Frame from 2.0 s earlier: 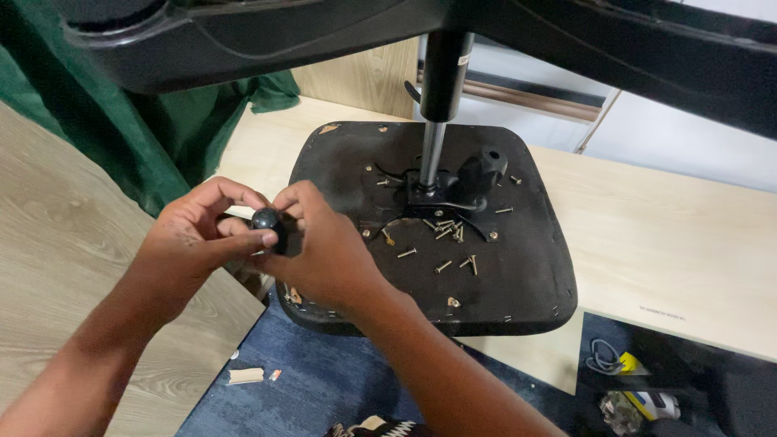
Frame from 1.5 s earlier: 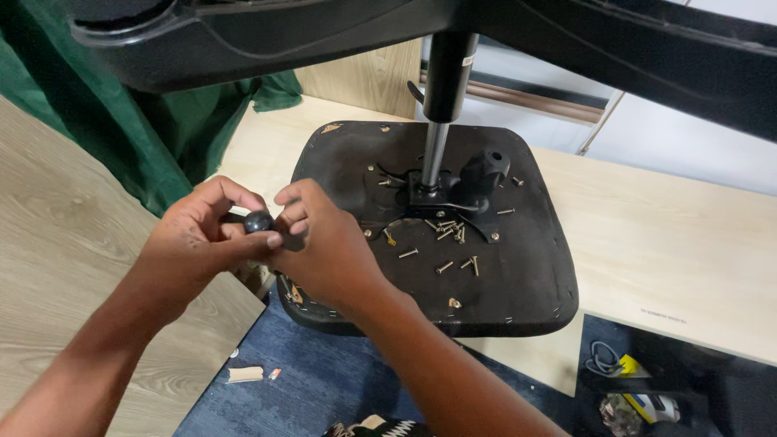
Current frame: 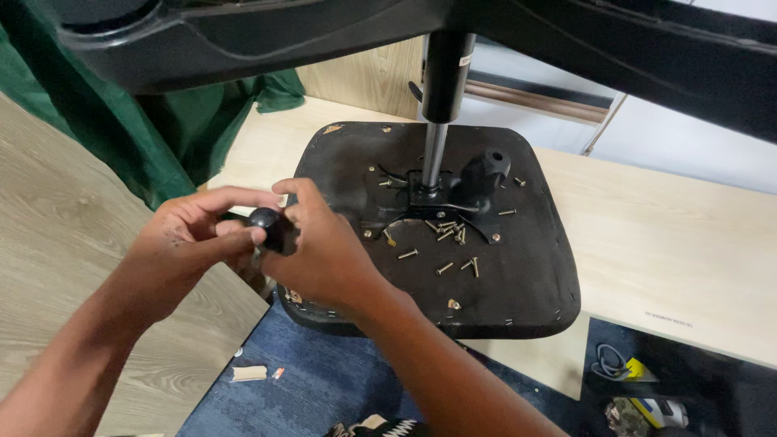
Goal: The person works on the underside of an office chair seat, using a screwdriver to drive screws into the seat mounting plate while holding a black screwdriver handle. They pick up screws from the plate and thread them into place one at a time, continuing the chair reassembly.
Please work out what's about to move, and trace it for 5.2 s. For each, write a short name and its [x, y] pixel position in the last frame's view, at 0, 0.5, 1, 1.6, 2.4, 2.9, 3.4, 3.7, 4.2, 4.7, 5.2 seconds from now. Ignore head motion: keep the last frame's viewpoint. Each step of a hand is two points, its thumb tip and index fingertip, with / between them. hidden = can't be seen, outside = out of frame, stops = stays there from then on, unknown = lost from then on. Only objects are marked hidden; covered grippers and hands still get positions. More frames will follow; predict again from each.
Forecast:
black-handled screwdriver: [265, 223] [262, 222] [291, 224] [299, 239] [351, 222] [344, 229] [341, 231] [324, 235] [317, 233] [297, 244] [277, 237]
left hand: [258, 237]/[274, 204] [261, 239]/[276, 206] [284, 291]/[289, 272] [303, 298]/[285, 292] [309, 297]/[303, 292] [311, 295]/[300, 292] [303, 302]/[302, 294] [303, 297]/[301, 293] [301, 298]/[295, 295] [296, 297]/[296, 282] [297, 296]/[284, 290]
right hand: [257, 261]/[279, 190] [259, 258]/[281, 197] [286, 248]/[284, 218] [292, 260]/[275, 220] [343, 238]/[333, 204] [334, 248]/[323, 211] [334, 248]/[321, 213] [314, 250]/[304, 217] [309, 251]/[297, 217] [292, 265]/[281, 223] [273, 253]/[278, 218]

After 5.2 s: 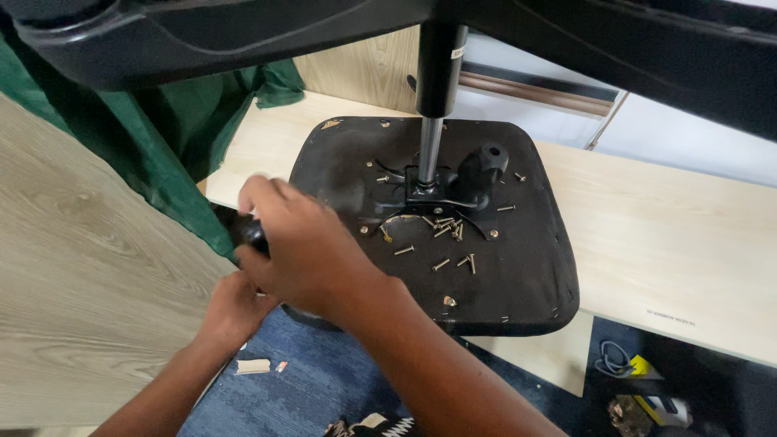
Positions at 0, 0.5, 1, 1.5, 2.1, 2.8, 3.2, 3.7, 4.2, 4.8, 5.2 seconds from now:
black-handled screwdriver: [253, 234] [236, 245] [227, 249] [231, 245] [249, 234] [274, 215] [276, 216] [272, 221] [269, 224] [267, 225] [272, 221]
left hand: [287, 291]/[275, 285] [284, 296]/[268, 292] [278, 279]/[275, 260] [284, 275]/[268, 258] [286, 271]/[279, 265] [290, 285]/[288, 280] [291, 293]/[283, 281] [292, 287]/[288, 281] [289, 299]/[285, 286] [296, 295]/[293, 289] [293, 292]/[289, 284]
right hand: [249, 250]/[253, 215] [221, 272]/[213, 242] [214, 268]/[196, 228] [220, 266]/[203, 228] [250, 243]/[227, 211] [269, 224]/[256, 195] [273, 223]/[260, 195] [253, 230]/[243, 197] [269, 237]/[245, 210] [255, 243]/[244, 201] [262, 239]/[249, 206]

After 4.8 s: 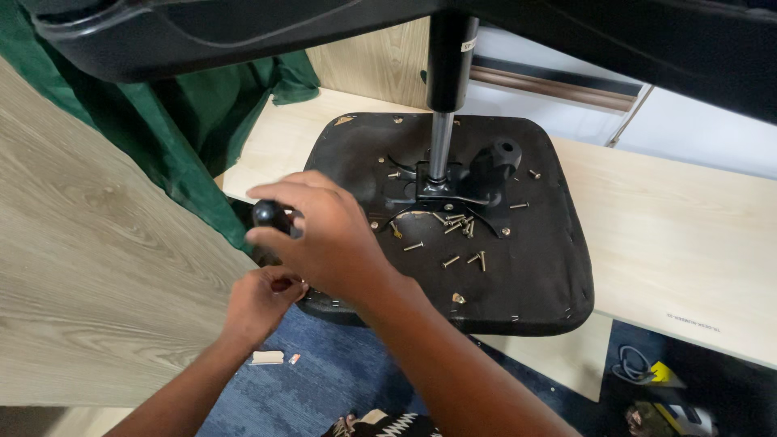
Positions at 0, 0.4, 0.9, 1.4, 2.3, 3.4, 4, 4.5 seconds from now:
black-handled screwdriver: [271, 216] [276, 213] [278, 210] [278, 210] [295, 190] [419, 165] [408, 168] [409, 170]
long silver screw: [302, 284] hidden hidden hidden [299, 273] [374, 285] stops
left hand: [304, 287]/[301, 282] [301, 285]/[297, 277] [302, 281]/[299, 276] [305, 284]/[298, 275] [306, 270]/[299, 276] [359, 276]/[359, 261] [369, 242]/[378, 201] [375, 229]/[391, 189]
right hand: [259, 233]/[249, 192] [266, 230]/[253, 197] [264, 224]/[251, 187] [264, 218]/[247, 179] [286, 201]/[275, 172] [408, 171]/[418, 137] [398, 177]/[403, 144] [402, 178]/[403, 147]

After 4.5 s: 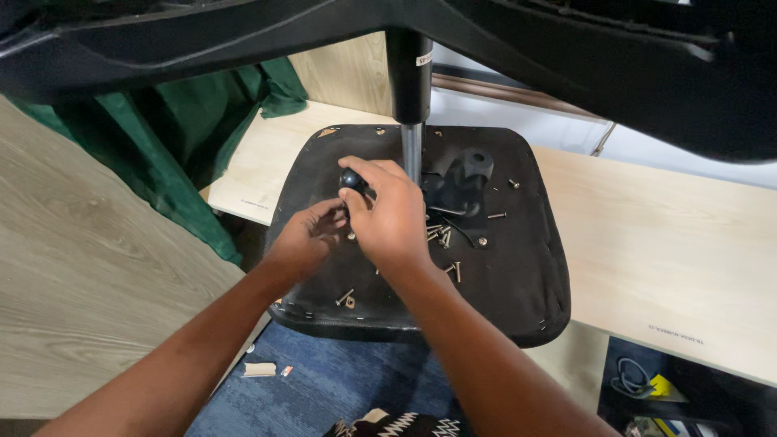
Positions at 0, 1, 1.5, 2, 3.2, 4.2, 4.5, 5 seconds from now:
black-handled screwdriver: [352, 183] [350, 192] [339, 196] [338, 193] [342, 189] [334, 197] [339, 194] [342, 191]
left hand: [335, 241]/[352, 201] [351, 219]/[357, 202] [350, 219]/[348, 201] [334, 221]/[333, 194] [338, 211]/[332, 176] [331, 209]/[327, 175] [341, 217]/[334, 177] [342, 215]/[336, 178]
right hand: [345, 191]/[345, 160] [342, 201]/[330, 172] [331, 209]/[332, 183] [331, 205]/[327, 176] [340, 192]/[326, 167] [315, 207]/[311, 180] [331, 204]/[323, 170] [335, 200]/[326, 163]

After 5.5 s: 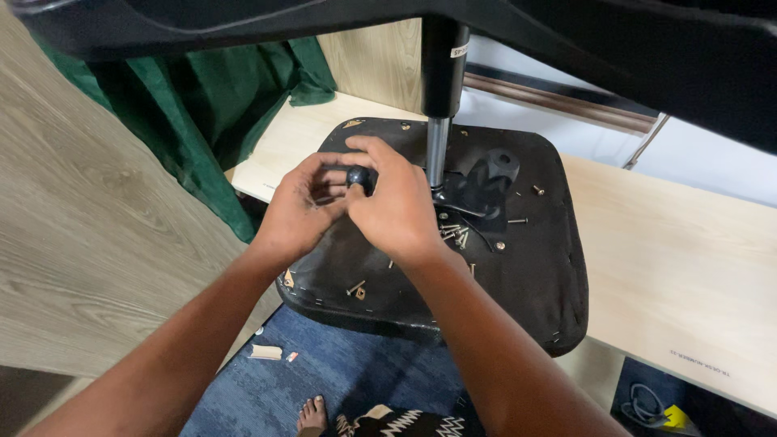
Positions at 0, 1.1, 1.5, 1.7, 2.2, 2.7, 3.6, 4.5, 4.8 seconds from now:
black-handled screwdriver: [359, 180] [351, 196] [352, 209] [352, 211] [354, 213] [356, 192] [356, 186] [358, 191] [359, 192]
left hand: [352, 205]/[351, 165] [353, 214]/[357, 185] [356, 228]/[363, 197] [360, 235]/[360, 204] [353, 231]/[362, 204] [359, 215]/[361, 188] [360, 208]/[361, 170] [356, 211]/[352, 166] [360, 217]/[357, 170]
right hand: [350, 187]/[348, 143] [340, 213]/[344, 175] [336, 237]/[357, 194] [339, 247]/[344, 193] [346, 225]/[330, 195] [347, 204]/[341, 174] [346, 204]/[340, 170] [346, 204]/[343, 170] [354, 200]/[345, 154]

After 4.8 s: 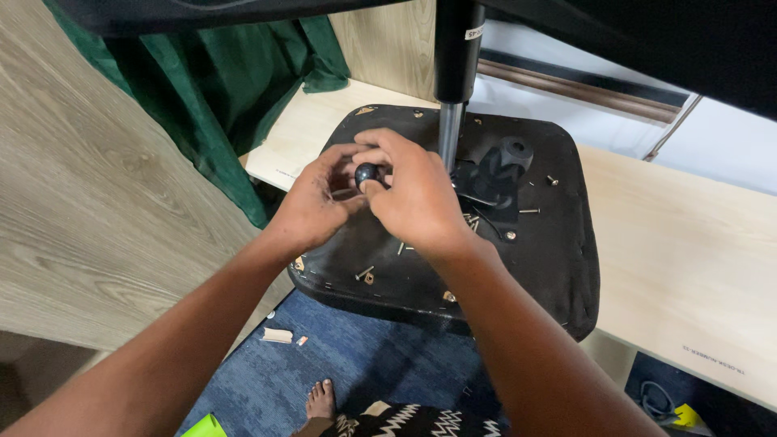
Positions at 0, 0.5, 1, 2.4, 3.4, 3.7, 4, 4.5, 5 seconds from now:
black-handled screwdriver: [368, 176] [370, 170] [365, 170] [383, 164] [381, 169] [392, 180] stops
left hand: [369, 201]/[366, 155] [366, 195]/[363, 153] [368, 194]/[364, 153] [376, 195]/[383, 155] [375, 189]/[371, 152] [388, 199]/[390, 153] [388, 202]/[383, 159] [390, 194]/[390, 163] [386, 202]/[385, 171]
right hand: [362, 183]/[353, 137] [367, 172]/[366, 133] [357, 169]/[353, 136] [374, 171]/[364, 142] [375, 185]/[369, 150] [383, 186]/[380, 150] [377, 183]/[376, 162] [380, 180]/[378, 153] [381, 185]/[381, 160]

